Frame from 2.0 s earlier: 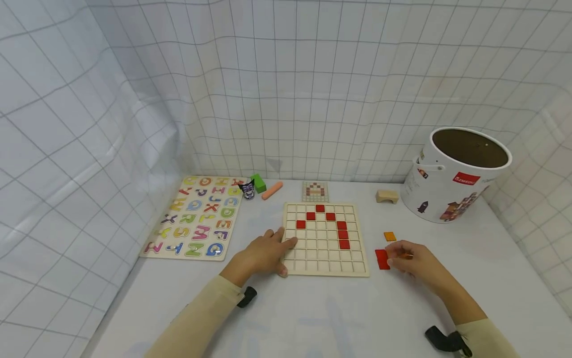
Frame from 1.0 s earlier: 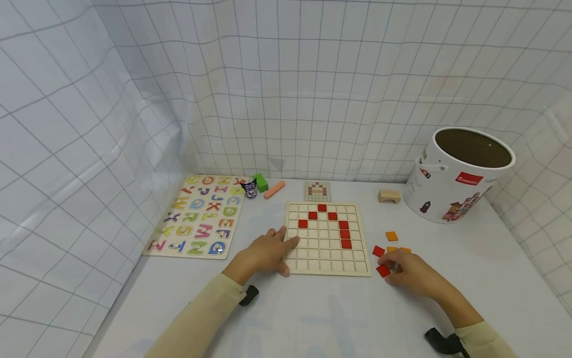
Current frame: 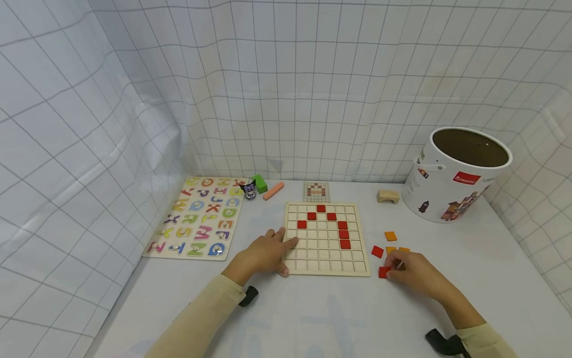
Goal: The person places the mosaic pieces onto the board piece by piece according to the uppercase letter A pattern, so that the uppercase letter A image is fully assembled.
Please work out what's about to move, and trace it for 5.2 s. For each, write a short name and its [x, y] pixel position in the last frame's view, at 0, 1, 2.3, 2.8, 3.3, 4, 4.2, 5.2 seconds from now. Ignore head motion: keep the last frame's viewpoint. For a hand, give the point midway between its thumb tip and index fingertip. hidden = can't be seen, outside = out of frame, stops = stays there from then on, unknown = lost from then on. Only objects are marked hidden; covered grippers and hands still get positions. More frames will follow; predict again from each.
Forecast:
red square mosaic tile: [384, 271] [353, 246] [302, 232] stops
right hand: [377, 271] [343, 248] [292, 233] [325, 223] [371, 245] [368, 252] stops

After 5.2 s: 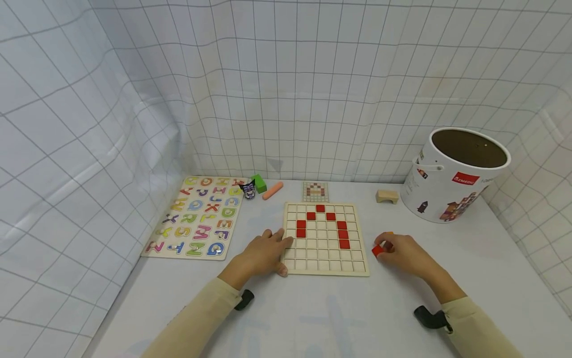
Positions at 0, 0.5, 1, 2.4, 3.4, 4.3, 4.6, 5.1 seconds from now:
red square mosaic tile: [377, 251] [379, 244] [374, 243] [361, 241] [305, 239] [301, 243] stops
right hand: [366, 250] [369, 244] [365, 242] [353, 241] [298, 240] [303, 237] [342, 232] [393, 228]

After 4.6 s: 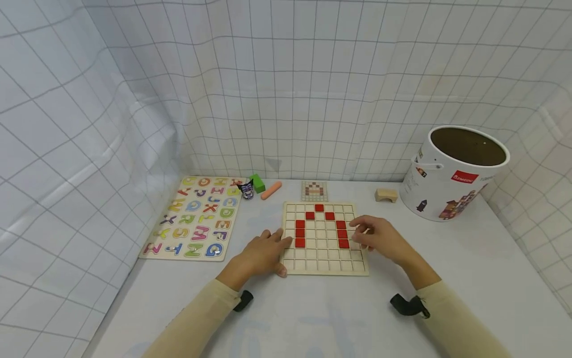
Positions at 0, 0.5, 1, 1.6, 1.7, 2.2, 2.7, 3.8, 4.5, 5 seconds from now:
orange square mosaic tile: [389, 235] [389, 235] [389, 235] [389, 235] [389, 235] [389, 235] [388, 236] [332, 231] stops
right hand: [341, 231] [392, 227] [387, 231] [383, 235] [382, 235] [381, 236] [379, 236] [325, 233] [331, 230] [386, 238]

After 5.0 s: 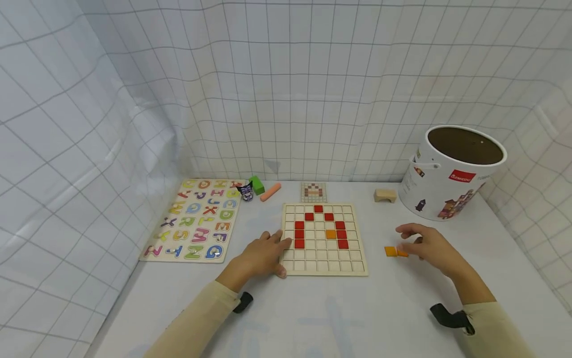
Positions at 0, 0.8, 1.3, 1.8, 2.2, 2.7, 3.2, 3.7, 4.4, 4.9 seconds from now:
orange square mosaic tile: [402, 252] [402, 251] [402, 253] [405, 249] [403, 241] [364, 232] [327, 233] [319, 233] stops
right hand: [385, 238] [392, 255] [393, 255] [395, 252] [393, 243] [355, 234] [319, 234] [312, 234] [314, 238] [348, 230]

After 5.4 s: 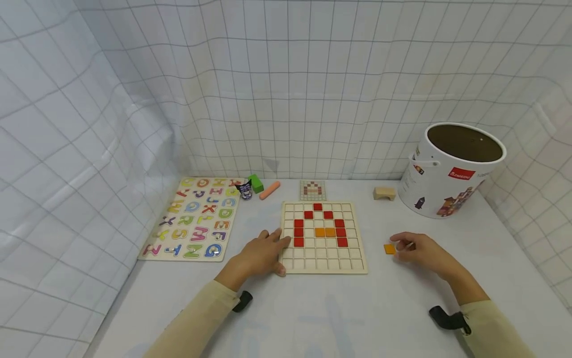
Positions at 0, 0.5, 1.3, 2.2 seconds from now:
orange square mosaic tile: [390, 249] [389, 249] [393, 245] [346, 224]
right hand: [382, 248] [379, 250] [382, 247] [337, 224]

